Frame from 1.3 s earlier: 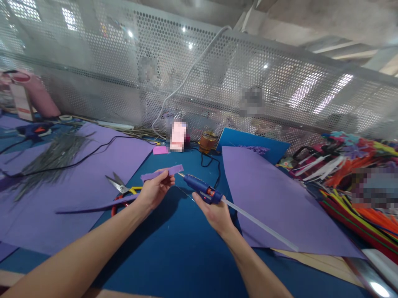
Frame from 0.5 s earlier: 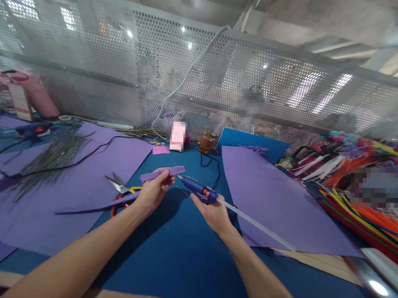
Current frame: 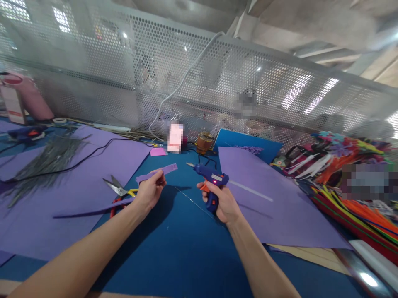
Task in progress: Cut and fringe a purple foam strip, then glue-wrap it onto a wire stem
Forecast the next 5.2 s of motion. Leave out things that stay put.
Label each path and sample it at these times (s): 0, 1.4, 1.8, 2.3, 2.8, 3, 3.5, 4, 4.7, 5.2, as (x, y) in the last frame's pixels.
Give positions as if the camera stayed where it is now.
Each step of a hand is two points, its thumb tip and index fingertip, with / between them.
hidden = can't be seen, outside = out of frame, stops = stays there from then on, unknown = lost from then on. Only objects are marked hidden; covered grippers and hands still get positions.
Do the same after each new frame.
blue hot glue gun: (211, 179) (189, 165) stops
long purple foam strip: (129, 201) (124, 203) (136, 201) (143, 200) (174, 198) (173, 199) (161, 201) (164, 203) (165, 220) (165, 219)
thin wire stem: (194, 202) (194, 202) hidden hidden hidden hidden (186, 197) (200, 177) (196, 189) (195, 192)
left hand: (164, 169)/(161, 172) (162, 167)/(158, 171) (173, 178)/(172, 179) (187, 184)/(184, 189) (191, 179)/(191, 176) (190, 176)/(188, 178) (169, 167)/(166, 167) (177, 170)/(174, 171) (181, 175)/(177, 172) (179, 173)/(178, 173)
right hand: (206, 183)/(202, 186) (187, 164)/(188, 168) (178, 185)/(178, 182) (185, 185)/(185, 187) (188, 188)/(186, 189) (190, 186)/(188, 187) (191, 197)/(190, 198) (200, 180)/(199, 184) (196, 188)/(195, 194) (193, 190)/(193, 196)

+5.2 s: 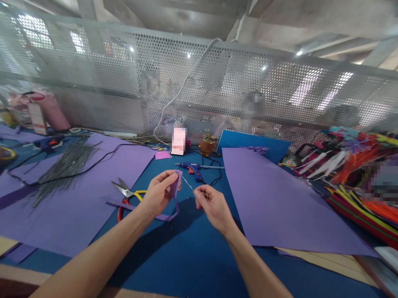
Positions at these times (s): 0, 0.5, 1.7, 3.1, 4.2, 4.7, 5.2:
thin wire stem: (196, 192) (195, 193) (196, 195) (193, 199) (198, 198) (201, 213) (200, 206)
left hand: (180, 174)/(179, 174) (178, 174)/(176, 175) (177, 173)/(176, 175) (175, 173)/(172, 183) (186, 182)/(183, 178) (188, 179)/(184, 175) (203, 185)/(204, 179)
right hand: (194, 190)/(194, 196) (194, 192)/(193, 197) (194, 194)/(194, 200) (191, 198)/(189, 201) (194, 194)/(192, 195) (197, 175)/(195, 177) (194, 169)/(200, 174)

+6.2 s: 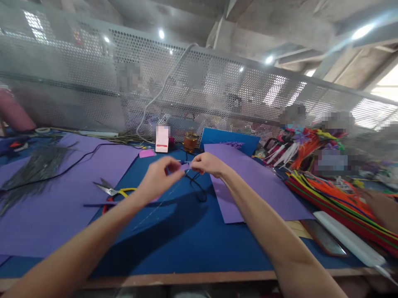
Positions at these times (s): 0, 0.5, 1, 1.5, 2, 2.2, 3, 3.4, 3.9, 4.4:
long purple foam strip: (146, 201) (156, 197) (146, 195) (148, 184) (148, 184) (147, 184) stops
thin wire stem: (159, 205) (159, 206) (155, 182) (158, 188) (156, 188) (156, 189) (154, 188) (154, 188) (153, 189) (155, 191)
left hand: (185, 178)/(183, 171) (189, 182)/(191, 185) (184, 174)/(185, 181) (184, 180)/(181, 183) (182, 181)/(178, 183) (180, 182)/(179, 183) (184, 180)/(179, 185) stops
right hand: (192, 166)/(193, 170) (197, 173)/(199, 176) (193, 176)/(195, 180) (190, 184)/(193, 187) (193, 182)/(191, 186) (189, 188)/(188, 183) (186, 187)/(188, 187) stops

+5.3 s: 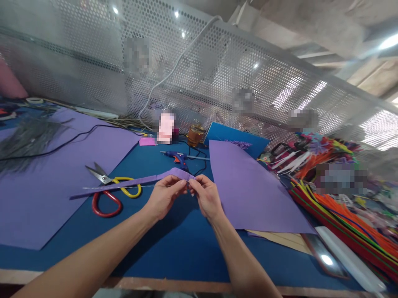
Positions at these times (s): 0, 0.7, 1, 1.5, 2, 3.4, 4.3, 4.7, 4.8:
long purple foam strip: (141, 180) (142, 181) (141, 181) (141, 182) (141, 182) (141, 188) (160, 211) stops
thin wire stem: (143, 186) (148, 180) (149, 183) (147, 179) (142, 184) (186, 193) (201, 210) (213, 228) (210, 219)
left hand: (189, 181)/(185, 183) (187, 181)/(182, 183) (186, 183)/(183, 184) (189, 184)/(186, 186) (191, 183)/(187, 182) (195, 193)/(188, 196) (195, 175)/(192, 175) (191, 177)/(189, 175) (190, 177)/(187, 177)
right hand: (189, 180)/(191, 185) (190, 187)/(190, 181) (191, 185)/(192, 183) (190, 190)/(192, 189) (191, 186)/(194, 189) (198, 175)/(199, 178) (191, 179)/(191, 177) (192, 180)/(190, 179) (192, 180)/(190, 180)

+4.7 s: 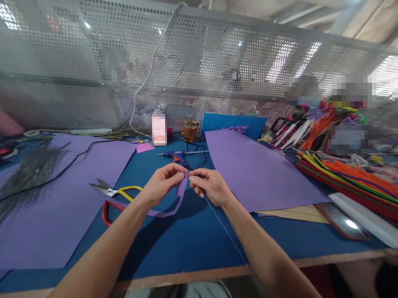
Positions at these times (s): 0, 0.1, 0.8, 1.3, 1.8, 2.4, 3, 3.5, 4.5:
long purple foam strip: (163, 214) (163, 215) (166, 215) (166, 215) (162, 215) (162, 170) (151, 151) (135, 191) (141, 192)
thin wire stem: (218, 219) (213, 210) (217, 205) (216, 204) (219, 208) (196, 203) (187, 158) (184, 173) (187, 182)
left hand: (187, 174)/(186, 173) (186, 175)/(185, 175) (187, 176)/(183, 176) (187, 179)/(183, 179) (182, 177)/(183, 173) (192, 180)/(187, 174) (192, 163)/(185, 160) (189, 176)/(188, 174) (193, 183)/(188, 185)
right hand: (190, 177)/(188, 176) (189, 177)/(188, 177) (189, 178)/(187, 178) (185, 178)/(189, 181) (181, 177)/(186, 178) (184, 154)/(185, 158) (188, 147)/(190, 151) (190, 169)/(189, 161) (191, 178)/(192, 173)

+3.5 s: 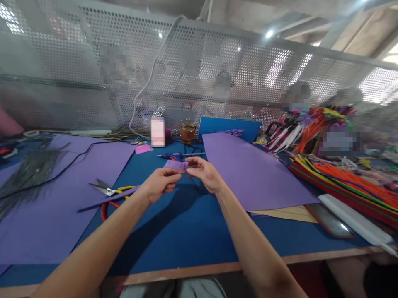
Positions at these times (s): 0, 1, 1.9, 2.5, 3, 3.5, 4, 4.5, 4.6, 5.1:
long purple foam strip: (134, 190) (140, 191) (141, 190) (139, 191) (138, 191) (136, 190) (138, 191) (125, 193) (125, 194) (138, 186)
thin wire stem: (180, 174) (184, 182) (186, 182) (186, 182) (184, 180) (183, 179) (184, 181) (182, 180) (182, 182) (182, 188)
left hand: (186, 177)/(184, 175) (189, 184)/(185, 185) (190, 182)/(186, 182) (190, 182)/(184, 184) (188, 180)/(183, 182) (186, 178)/(182, 180) (188, 182)/(185, 183) (188, 181)/(181, 181) (187, 182)/(181, 181) (188, 185)/(182, 186)
right hand: (187, 170)/(186, 162) (187, 179)/(188, 174) (188, 183)/(188, 178) (188, 182)/(189, 180) (185, 178)/(186, 178) (184, 177)/(185, 175) (184, 177)/(188, 177) (189, 172)/(184, 172) (185, 173)/(186, 180) (183, 175)/(185, 180)

